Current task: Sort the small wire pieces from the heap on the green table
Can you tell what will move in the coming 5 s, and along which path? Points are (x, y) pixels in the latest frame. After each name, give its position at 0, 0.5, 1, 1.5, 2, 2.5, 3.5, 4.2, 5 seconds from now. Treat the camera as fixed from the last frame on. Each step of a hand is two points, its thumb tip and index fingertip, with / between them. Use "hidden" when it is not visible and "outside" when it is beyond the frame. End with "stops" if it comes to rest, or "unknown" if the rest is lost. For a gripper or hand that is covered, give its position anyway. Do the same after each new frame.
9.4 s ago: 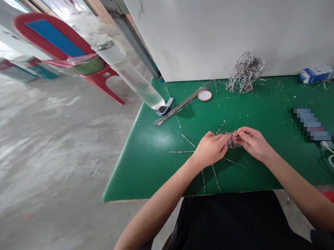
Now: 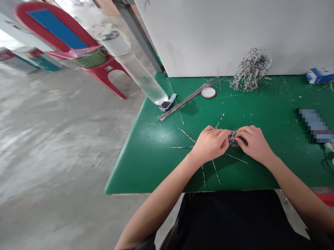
left hand: (226, 136)/(228, 137) (229, 137)/(228, 141) (229, 139)/(228, 143) (229, 139)/(228, 142) (229, 139)/(229, 143) (229, 139)/(229, 142) (229, 138)/(229, 143) (229, 139)/(229, 142) (228, 138)/(237, 132)
right hand: (237, 137)/(235, 140) (243, 131)/(242, 133) stops

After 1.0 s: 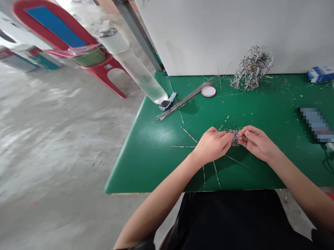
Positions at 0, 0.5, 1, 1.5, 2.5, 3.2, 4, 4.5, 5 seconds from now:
left hand: (230, 138)/(229, 142) (230, 138)/(229, 142) (230, 138)/(229, 142) (230, 138)/(230, 142) (230, 138)/(230, 142) (230, 138)/(230, 142) (229, 137)/(238, 132) stops

